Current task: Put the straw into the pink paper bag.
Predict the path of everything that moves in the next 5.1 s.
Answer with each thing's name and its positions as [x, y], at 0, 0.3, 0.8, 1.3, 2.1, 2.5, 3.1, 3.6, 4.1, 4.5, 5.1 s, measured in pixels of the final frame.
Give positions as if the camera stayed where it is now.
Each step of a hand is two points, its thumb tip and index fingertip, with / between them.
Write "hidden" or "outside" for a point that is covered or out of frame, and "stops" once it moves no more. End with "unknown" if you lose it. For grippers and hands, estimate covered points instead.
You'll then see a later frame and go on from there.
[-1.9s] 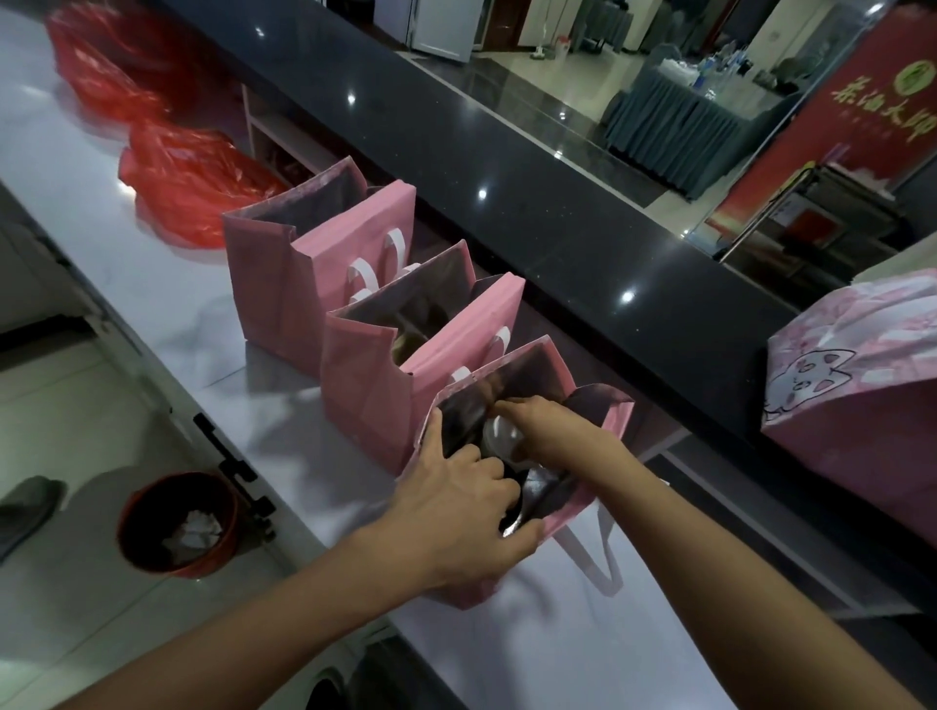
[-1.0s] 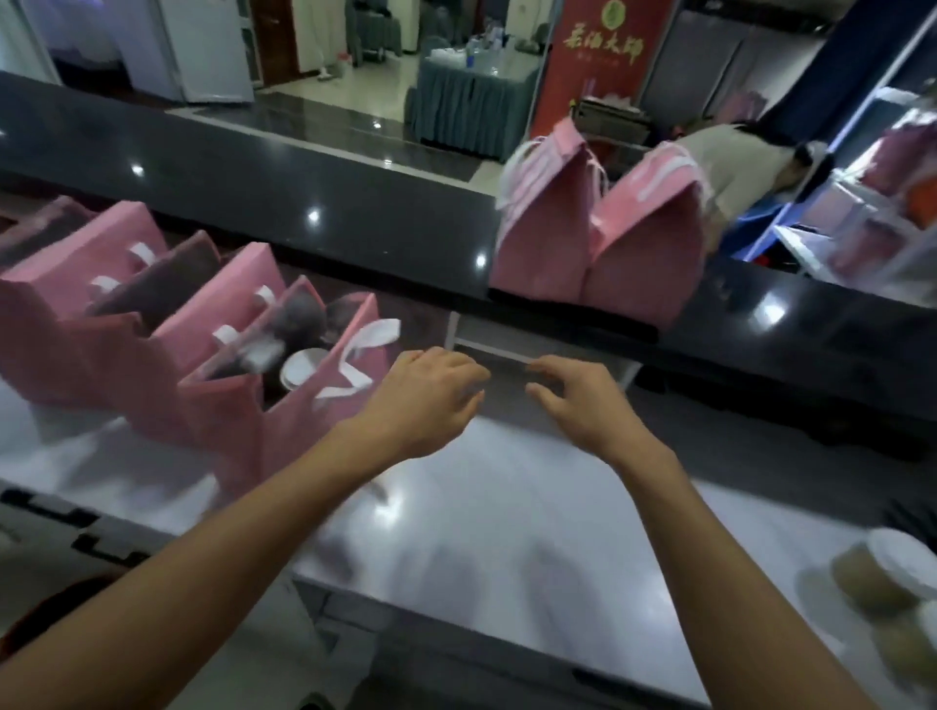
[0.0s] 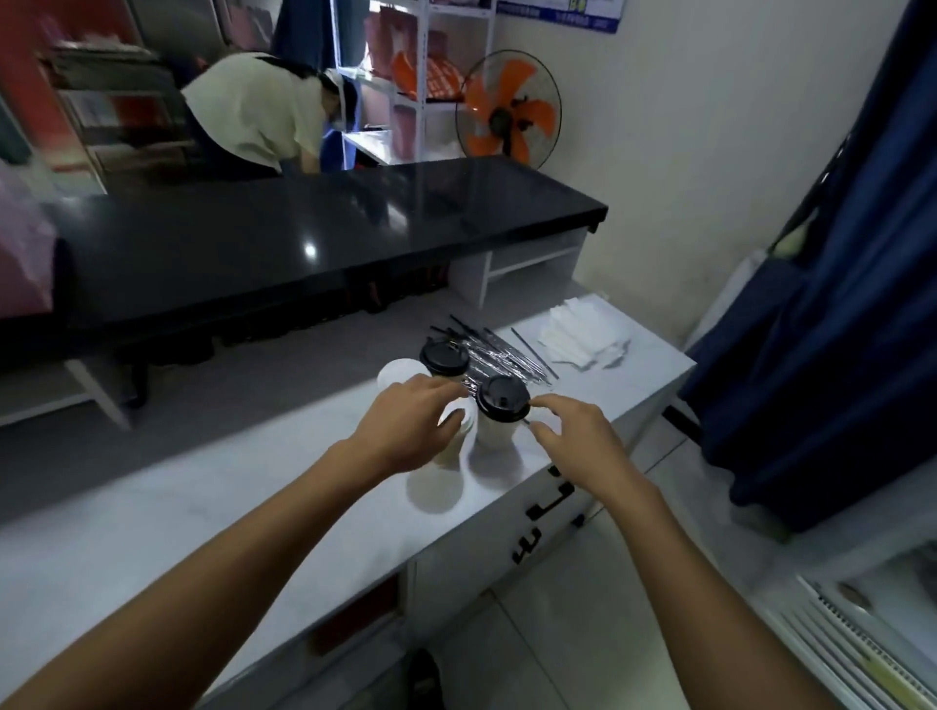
wrapped black straw: [534, 353] [534, 353] [534, 353] [534, 353] [530, 344] [519, 346] [526, 341] [418, 322] [82, 561] outside outside
left hand: [459, 412]/[467, 393] [501, 361]/[504, 352] [527, 341]/[526, 341] [523, 325]/[518, 326] [537, 330]/[530, 329] [540, 327]/[535, 326] [530, 338]/[526, 336] [446, 381]/[441, 374] [123, 681]/[120, 655] outside outside
right hand: [534, 421]/[529, 400] [559, 377]/[557, 365] [535, 412]/[534, 407] [531, 397]/[538, 400] [554, 360]/[563, 357] [548, 363]/[551, 359] [549, 360]/[553, 359] [462, 346]/[460, 340] [163, 559]/[165, 563] outside outside

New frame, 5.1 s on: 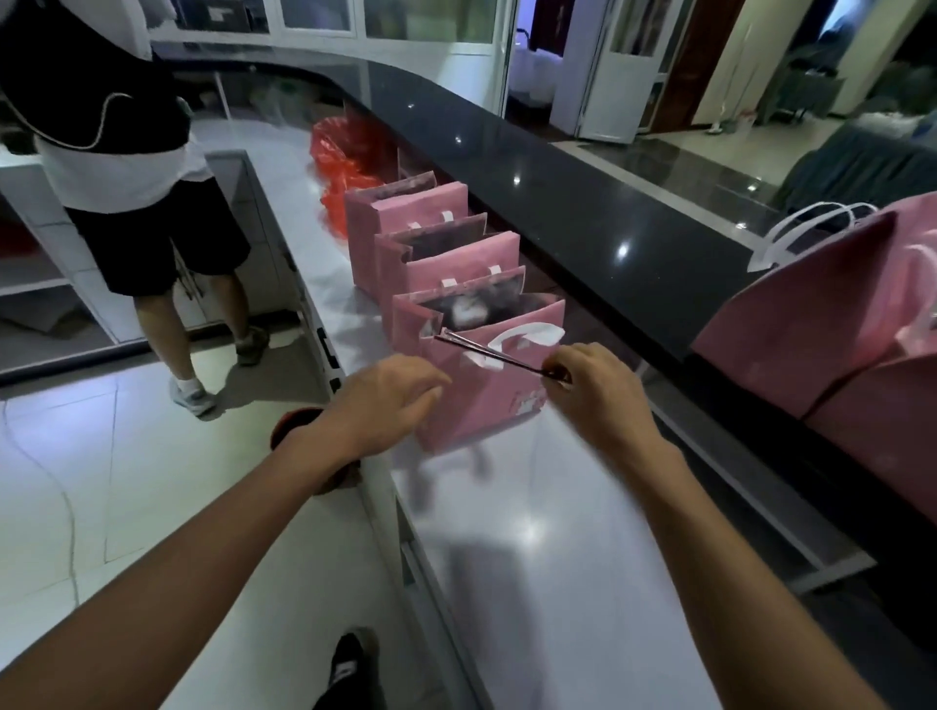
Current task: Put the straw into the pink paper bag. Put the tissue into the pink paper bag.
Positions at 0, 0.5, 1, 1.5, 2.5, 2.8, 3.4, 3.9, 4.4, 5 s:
wrapped black straw: [498, 356] [479, 293] [438, 301] hidden hidden hidden hidden hidden hidden hidden
left hand: [436, 389]/[443, 387] [434, 323]/[433, 325] [430, 339]/[419, 331] [436, 348]/[427, 340] [570, 515]/[606, 502] outside unknown
right hand: [547, 381]/[549, 375] [531, 292]/[528, 296] [481, 285]/[473, 289] [491, 340]/[482, 337] [655, 587]/[667, 563] outside unknown

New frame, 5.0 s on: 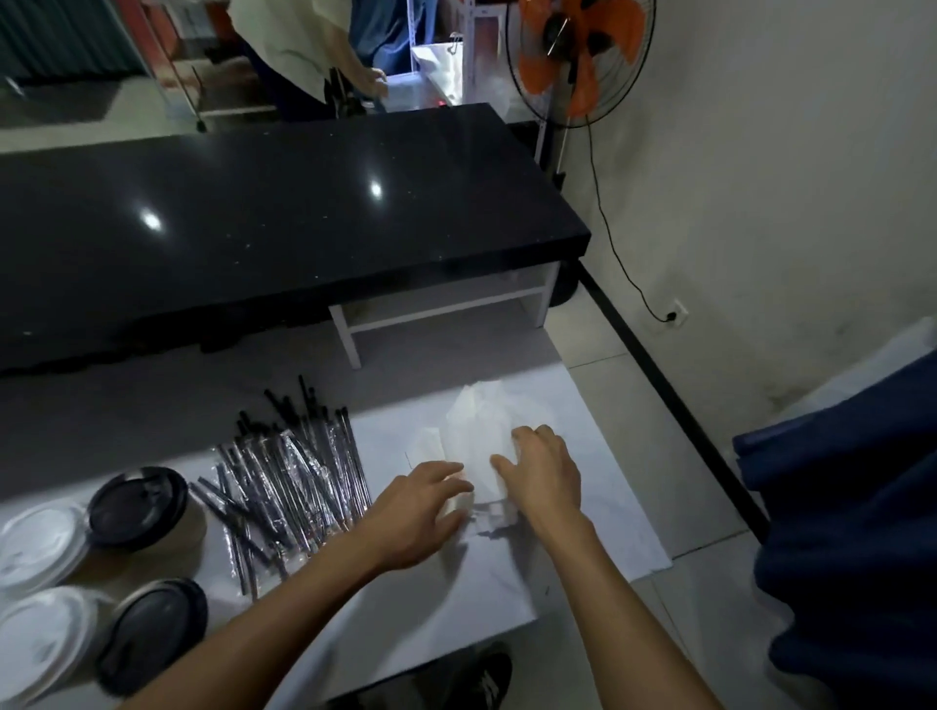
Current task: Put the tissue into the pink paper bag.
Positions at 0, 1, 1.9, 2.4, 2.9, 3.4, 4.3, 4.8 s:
white tissues: [483, 447] [430, 450] [424, 470] [420, 469] [365, 491] [360, 509] [348, 482] [58, 571]
left hand: [465, 507]/[470, 486] [434, 474]/[431, 437] [416, 465]/[421, 454] [411, 458]/[410, 448] [357, 488]/[350, 472] [352, 508]/[345, 494] [354, 489]/[344, 477] [37, 564]/[37, 552]
right hand: [498, 450]/[517, 433] [453, 439]/[445, 438] [432, 452]/[422, 445] [456, 444]/[450, 435] [435, 481]/[447, 479] [430, 459]/[436, 470] [368, 484]/[368, 480] [72, 569]/[64, 551]

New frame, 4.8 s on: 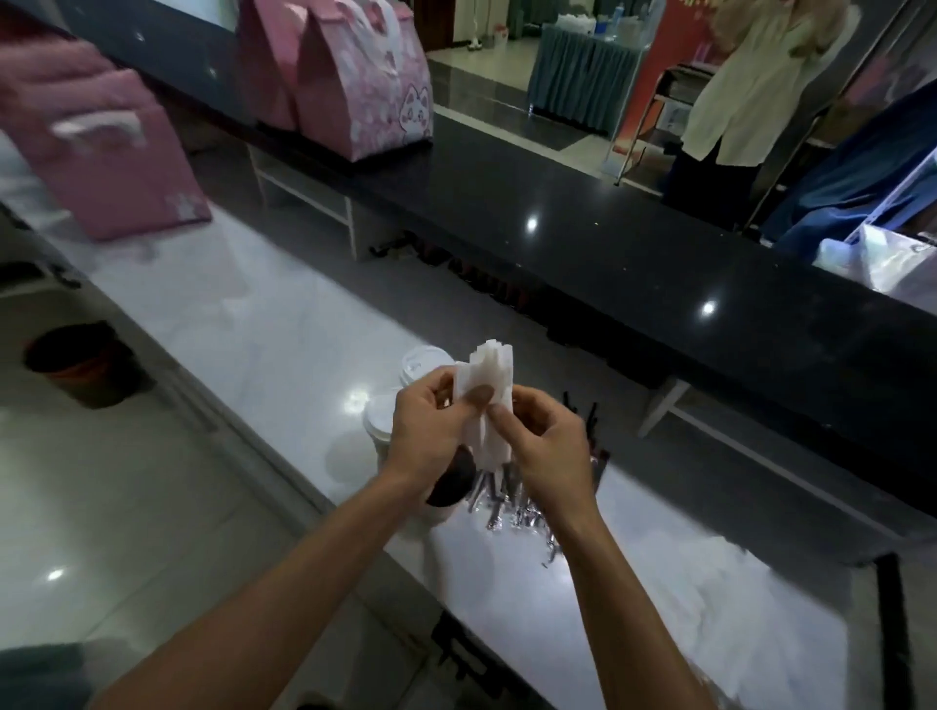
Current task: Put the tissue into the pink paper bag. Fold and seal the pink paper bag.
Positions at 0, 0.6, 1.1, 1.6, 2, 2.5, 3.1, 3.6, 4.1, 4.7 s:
pink paper bag with white handles: [124, 168] [124, 168] [124, 168] [124, 168] [124, 168] [123, 176] [136, 171] [134, 182] [131, 186] [142, 185]
white tissues: [486, 398] [144, 333] [25, 298] [18, 197] [35, 118] [46, 76] [100, 177] hidden hidden hidden
left hand: [487, 387]/[485, 381] [79, 375]/[91, 355] outside outside outside [17, 107]/[35, 122] [40, 132]/[44, 133] [44, 122]/[53, 116] [15, 110]/[49, 117] [62, 134]/[66, 137]
right hand: [494, 404]/[493, 391] [166, 336]/[152, 336] [58, 302]/[48, 305] [45, 198]/[34, 203] [54, 115]/[42, 111] [63, 71]/[51, 69] [111, 170]/[113, 175] [105, 136]/[110, 148] [65, 131]/[63, 132] [103, 159]/[95, 131]

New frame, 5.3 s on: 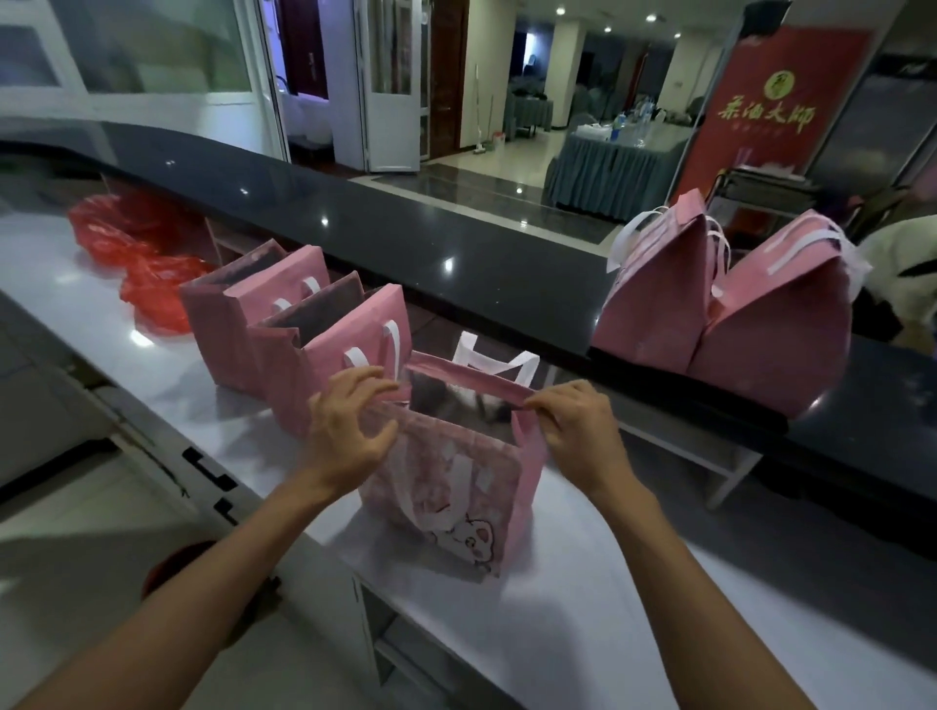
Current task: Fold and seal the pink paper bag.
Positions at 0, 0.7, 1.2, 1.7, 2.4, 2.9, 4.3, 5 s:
pink paper bag with white handles: [454, 468] [462, 479] [471, 479] [483, 473] [488, 454] [485, 456] [492, 456] [486, 463]
left hand: [393, 423]/[395, 385] [423, 437]/[417, 396] [429, 431]/[426, 394] [434, 417]/[437, 392] [449, 395]/[446, 374] [446, 391]/[441, 357] [455, 388]/[429, 355] [444, 398]/[448, 389]
right hand: [538, 414]/[524, 408] [474, 399]/[475, 376] [483, 392]/[487, 379] [465, 370]/[475, 367] [493, 352]/[483, 342] [500, 384]/[508, 366] [548, 412]/[553, 389] [531, 435]/[541, 408]

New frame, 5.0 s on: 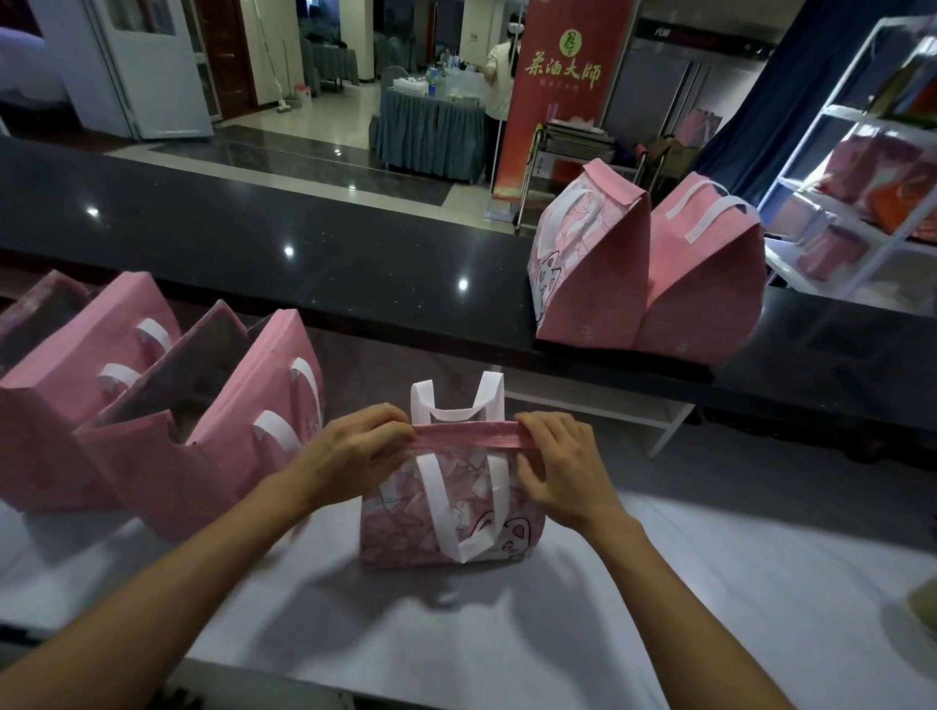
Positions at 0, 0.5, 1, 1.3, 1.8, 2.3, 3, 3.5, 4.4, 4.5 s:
pink paper bag with white handles: [454, 490] [448, 495] [447, 495] [453, 495] [479, 487] [478, 486] [452, 358] [462, 260] [495, 239] [495, 239]
left hand: [413, 448]/[412, 434] [446, 430]/[449, 420] [430, 432]/[435, 426] [424, 413]/[429, 405] [427, 524]/[405, 480] [430, 587]/[427, 523] [396, 463]/[393, 405] [422, 320]/[425, 272] [445, 304]/[444, 283] [474, 330]/[477, 318]
right hand: [518, 458]/[519, 424] [479, 442]/[485, 437] [521, 469]/[530, 464] [544, 480]/[551, 484] [523, 533]/[523, 516] [501, 576]/[524, 508] [480, 449]/[512, 379] [487, 321]/[512, 273] [532, 349]/[529, 322] [559, 368]/[556, 343]

